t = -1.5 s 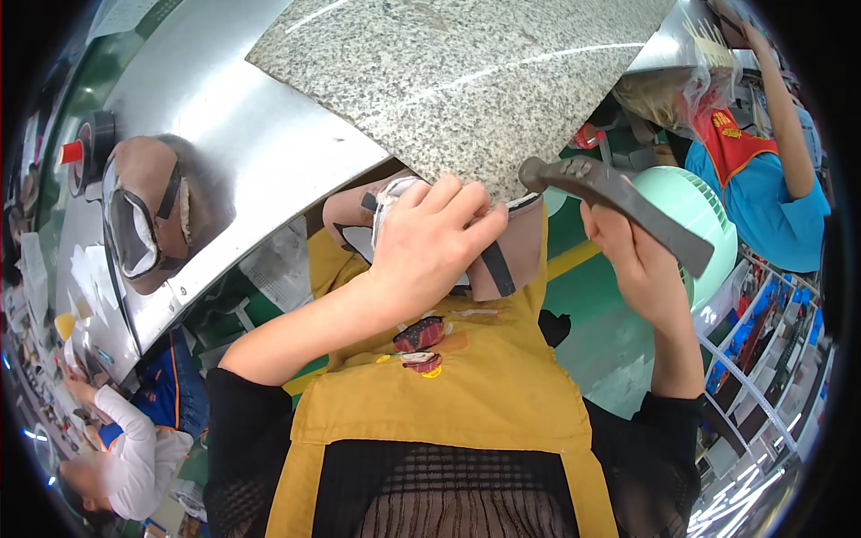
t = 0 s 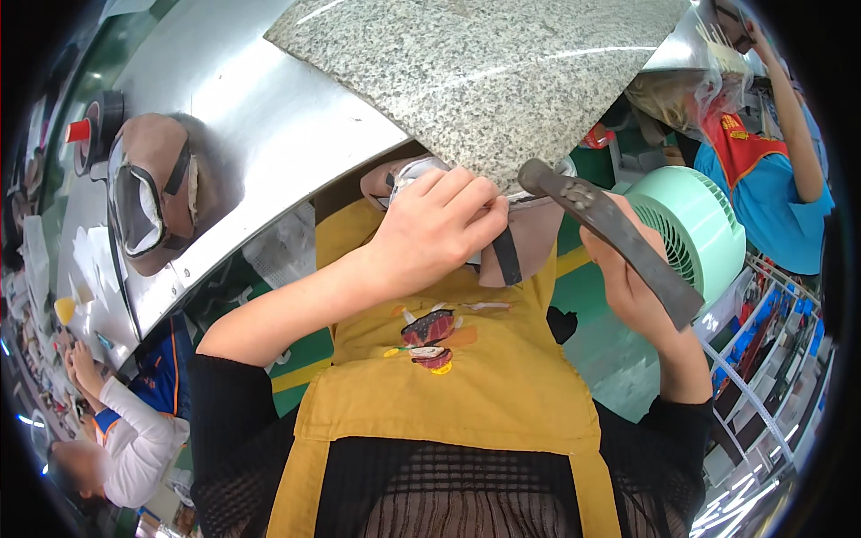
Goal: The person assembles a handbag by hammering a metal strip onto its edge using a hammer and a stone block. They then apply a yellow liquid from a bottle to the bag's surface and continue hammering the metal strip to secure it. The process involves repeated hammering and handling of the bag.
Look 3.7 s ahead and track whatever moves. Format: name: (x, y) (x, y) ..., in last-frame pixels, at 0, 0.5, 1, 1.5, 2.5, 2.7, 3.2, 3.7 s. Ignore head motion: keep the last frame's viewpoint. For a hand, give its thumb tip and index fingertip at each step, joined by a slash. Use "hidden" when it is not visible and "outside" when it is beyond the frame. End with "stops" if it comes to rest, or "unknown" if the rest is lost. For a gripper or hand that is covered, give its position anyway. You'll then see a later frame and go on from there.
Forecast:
dark metal hammer: (605, 226) (571, 249) (590, 235) (569, 250) (550, 252) (607, 216) (574, 144) (521, 64)
brown fabric bag with black trim: (478, 226) (475, 220) (472, 221) (473, 224) (477, 218) (478, 218) (490, 229) (375, 298)
left hand: (475, 224)/(498, 205) (477, 222)/(494, 200) (473, 227)/(496, 204) (475, 226)/(494, 206) (475, 215)/(481, 210) (480, 213)/(479, 207) (434, 225)/(465, 206) (302, 294)/(309, 240)
right hand: (578, 251)/(563, 201) (561, 254)/(547, 209) (571, 239)/(559, 204) (559, 252)/(538, 212) (541, 245)/(522, 207) (561, 232)/(551, 202) (554, 157)/(548, 129) (558, 70)/(555, 44)

